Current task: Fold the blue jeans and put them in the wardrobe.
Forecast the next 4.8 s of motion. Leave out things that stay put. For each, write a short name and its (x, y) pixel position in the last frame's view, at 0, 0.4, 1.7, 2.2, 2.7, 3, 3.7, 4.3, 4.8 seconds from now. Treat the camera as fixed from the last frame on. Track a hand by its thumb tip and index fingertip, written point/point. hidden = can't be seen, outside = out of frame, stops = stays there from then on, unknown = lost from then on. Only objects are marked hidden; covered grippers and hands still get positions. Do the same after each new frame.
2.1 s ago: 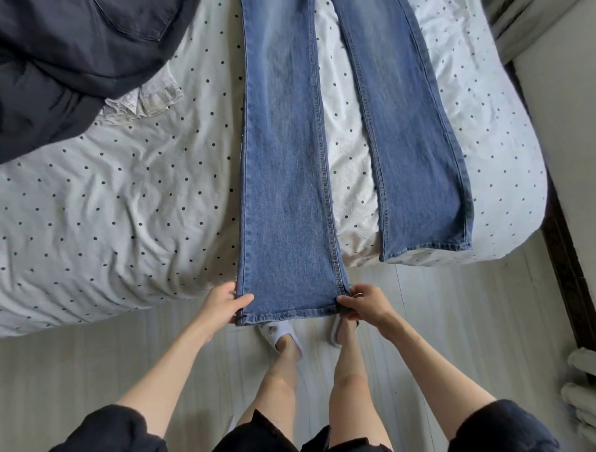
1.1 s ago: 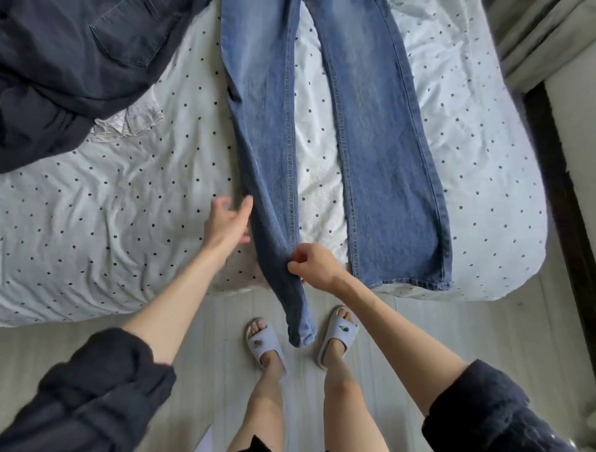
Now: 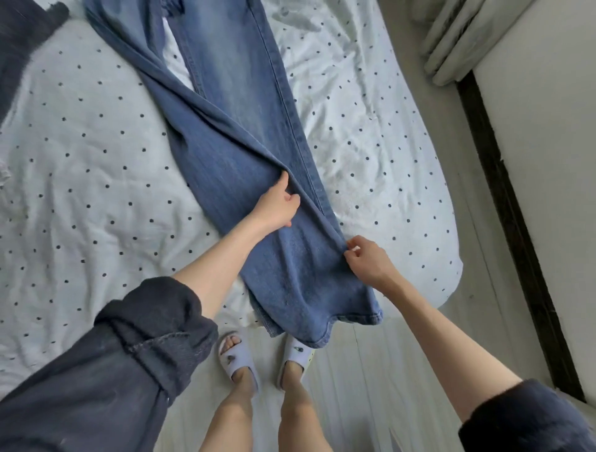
blue jeans: (242, 140) (228, 132) (200, 25) (236, 53) (238, 74) (243, 99) (259, 120) (262, 140) (264, 155)
left hand: (294, 196)/(283, 170) (170, 112)/(172, 102) outside outside (211, 72)/(205, 45) (222, 133)/(204, 109) (258, 225)/(248, 240) (256, 286)/(248, 287) (279, 329)/(278, 325)
right hand: (348, 249)/(344, 247) (272, 145)/(273, 142) outside (247, 19)/(249, 41) (256, 48)/(270, 77) (256, 109)/(260, 114) (330, 213)/(338, 224) (345, 262)/(353, 263) (348, 309)/(353, 312)

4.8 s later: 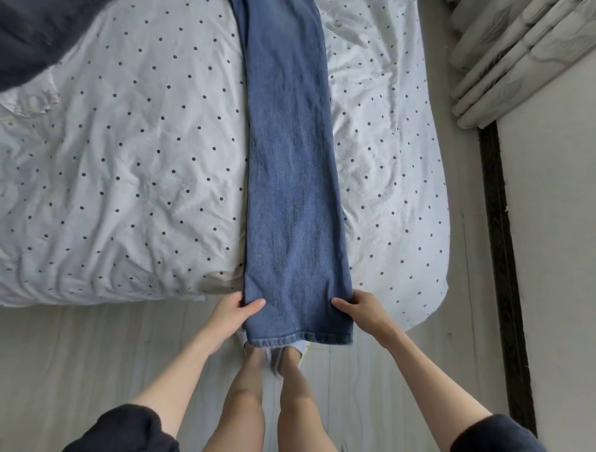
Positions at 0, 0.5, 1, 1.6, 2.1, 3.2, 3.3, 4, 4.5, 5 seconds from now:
blue jeans: (291, 140) (284, 147) (272, 135) (281, 110) (283, 119) (274, 28) (278, 20) (277, 45) outside (257, 9)
left hand: (263, 301)/(264, 298) (238, 332)/(241, 333) (212, 292)/(209, 300) (271, 240)/(269, 209) (240, 264)/(253, 224) (221, 56)/(228, 47) (233, 56)/(239, 45) (244, 165)/(256, 135) (245, 90)/(270, 80) (206, 109)/(195, 86)
right hand: (332, 299)/(336, 305) (338, 329)/(338, 337) (337, 300)/(342, 311) (304, 242)/(309, 207) (332, 248)/(326, 216) (342, 60)/(340, 50) (336, 65)/(332, 51) (318, 139)/(309, 126) (336, 108)/(326, 96) (317, 117)/(314, 121)

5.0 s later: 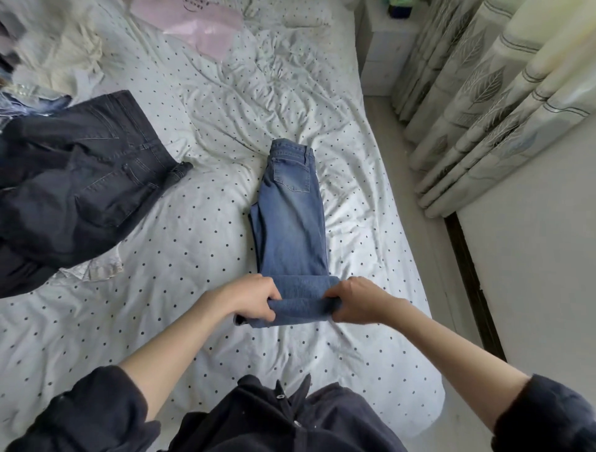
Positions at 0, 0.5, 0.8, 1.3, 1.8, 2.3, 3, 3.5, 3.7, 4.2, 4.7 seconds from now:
blue jeans: (292, 242) (291, 207) (293, 210) (292, 209) (295, 232) (297, 221) (298, 223) (297, 226) (296, 224) (298, 225) (294, 230)
left hand: (262, 311)/(259, 305) (263, 244)/(276, 229) (272, 283)/(279, 252) (272, 265)/(280, 249) (267, 287)/(267, 290) (276, 213)/(282, 196) (284, 272)/(285, 221) (284, 194)/(271, 187) (282, 199)/(278, 197) (270, 219)/(268, 218) (265, 234)/(260, 241)
right hand: (336, 308)/(333, 305) (323, 234)/(319, 217) (307, 290)/(308, 259) (316, 276)/(311, 257) (323, 289)/(319, 285) (328, 211)/(320, 200) (293, 271)/(300, 228) (326, 202)/(335, 199) (328, 210)/(329, 209) (327, 220)/(328, 216) (320, 230)/(321, 234)

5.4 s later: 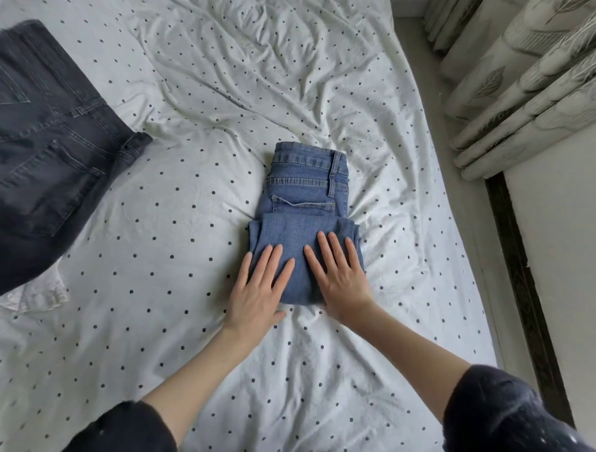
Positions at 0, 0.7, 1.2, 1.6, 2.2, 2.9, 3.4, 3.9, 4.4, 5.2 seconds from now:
blue jeans: (304, 228) (306, 246) (307, 200) (305, 207) (300, 199) (286, 226) (283, 227) (341, 218) outside hidden
left hand: (279, 312)/(282, 264) (282, 289)/(299, 268) (292, 210)/(294, 188) (297, 202)/(295, 181) (282, 200)/(255, 179) (251, 223)/(242, 224) (250, 222)/(245, 225) (293, 185)/(293, 180) unknown
right hand: (315, 293)/(308, 238) (346, 282)/(329, 254) (335, 172)/(328, 147) (314, 199)/(317, 176) (310, 169)/(315, 157) (317, 210)/(325, 219) (305, 211)/(315, 220) (392, 217)/(383, 217) unknown

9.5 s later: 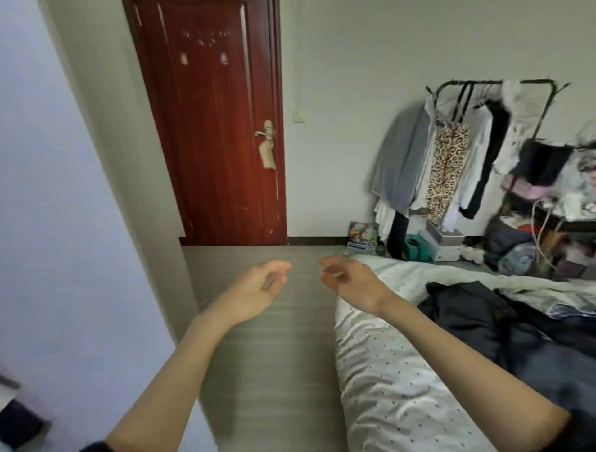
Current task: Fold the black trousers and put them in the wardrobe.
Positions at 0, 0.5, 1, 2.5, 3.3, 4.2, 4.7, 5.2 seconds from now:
black trousers: (470, 315) (470, 315) (470, 315) (473, 296) (487, 325) (477, 325) (562, 398) outside
left hand: (283, 277)/(291, 267) (439, 256)/(447, 255) (439, 286)/(444, 287) (455, 296)/(452, 295) (503, 346)/(519, 340) (489, 344)/(495, 349) outside outside
right hand: (318, 274)/(314, 263) (474, 257)/(470, 253) (481, 290)/(485, 292) (488, 320)/(483, 323) (554, 398)/(553, 403) (518, 397)/(510, 407) outside unknown

